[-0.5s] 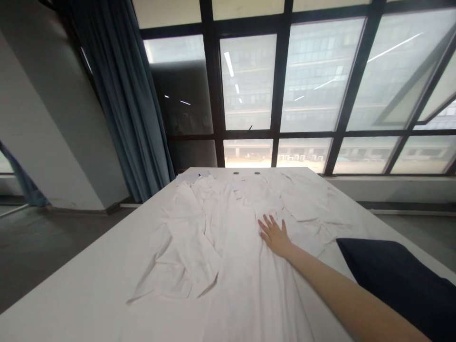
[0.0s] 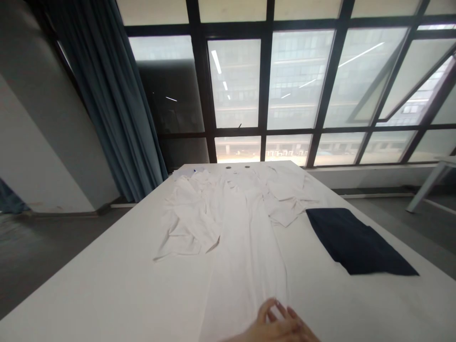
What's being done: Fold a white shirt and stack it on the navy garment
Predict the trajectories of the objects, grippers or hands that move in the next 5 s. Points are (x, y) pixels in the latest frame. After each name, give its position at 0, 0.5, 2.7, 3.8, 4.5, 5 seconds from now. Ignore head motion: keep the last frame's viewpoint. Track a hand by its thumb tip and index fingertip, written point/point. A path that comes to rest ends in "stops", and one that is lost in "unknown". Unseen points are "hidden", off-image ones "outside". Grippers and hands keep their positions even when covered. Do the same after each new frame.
white shirt: (248, 261) (256, 287) (261, 272) (245, 237) (250, 237) (258, 284)
right hand: outside/(263, 329) outside unknown

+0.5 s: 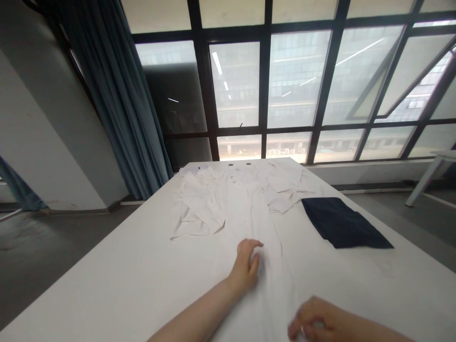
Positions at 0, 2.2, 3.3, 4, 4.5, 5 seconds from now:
white shirt: (255, 252) (259, 243) (247, 224) (251, 221) (257, 252) (260, 266)
left hand: (255, 255)/(260, 246) (287, 268)/(281, 243) (236, 186)/(235, 187) (234, 175)/(234, 174) (232, 210)/(233, 210) (231, 250)/(240, 245)

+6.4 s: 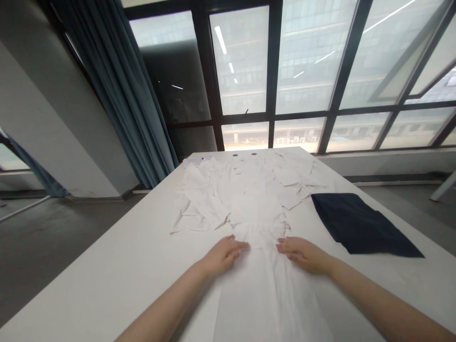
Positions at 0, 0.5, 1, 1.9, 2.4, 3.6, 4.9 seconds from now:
white shirt: (262, 261) (258, 257) (263, 241) (271, 289) (271, 277) stops
left hand: (239, 246)/(247, 240) (241, 203)/(234, 206) (241, 194)/(241, 184) (225, 339)/(247, 331) (263, 254)/(260, 235) (246, 233)/(243, 224) (237, 282)/(232, 261)
right hand: (290, 250)/(279, 244) (271, 209)/(275, 211) (280, 195)/(277, 185) (333, 337)/(312, 330) (267, 253)/(265, 234) (276, 236)/(282, 225) (301, 291)/(312, 268)

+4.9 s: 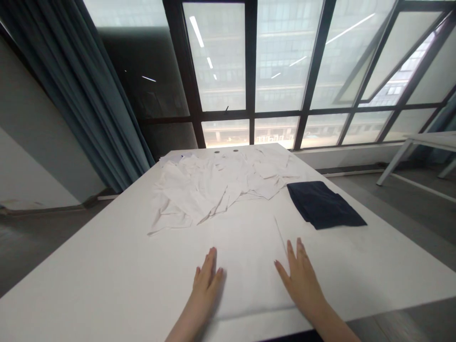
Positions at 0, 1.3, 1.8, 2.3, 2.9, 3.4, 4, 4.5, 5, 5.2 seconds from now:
white shirt: (249, 261) (330, 181) (322, 198) stops
white shirt: (194, 192) (194, 192) (194, 192) (194, 192) (194, 192) (194, 192) (192, 191) (198, 192) (201, 205) (197, 208)
left hand: (219, 267)/(214, 249) (309, 184)/(299, 171) (302, 205)/(294, 193) (267, 198)/(268, 190) (216, 242)/(223, 229) (197, 233)/(203, 221) (155, 225)/(156, 223) (140, 218)/(140, 217) unknown
right hand: (276, 264)/(285, 245) (358, 181)/(360, 174) (347, 200)/(347, 195) (343, 188)/(340, 185) (248, 242)/(244, 229) (244, 232)/(243, 223) (219, 199)/(222, 196) (250, 181)/(248, 180) (239, 205)/(245, 198) (233, 205)/(238, 194)

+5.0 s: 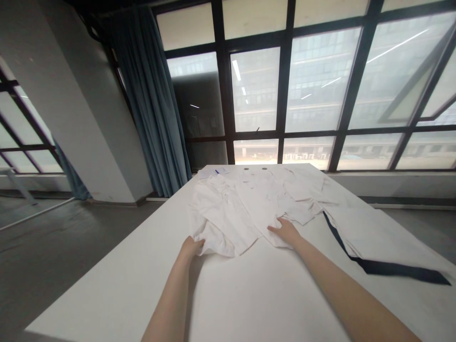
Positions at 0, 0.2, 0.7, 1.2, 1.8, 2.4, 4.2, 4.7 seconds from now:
white shirt: (234, 219) (230, 221) (245, 223) (257, 282) (261, 260) (280, 265) (279, 276) (283, 281)
right hand: (271, 225)/(277, 218) (264, 224)/(269, 213) (300, 221)/(294, 216) (340, 304)/(333, 289) (288, 222)/(285, 215) (322, 224)/(320, 216) (289, 211)/(286, 211) (289, 233)/(287, 230)

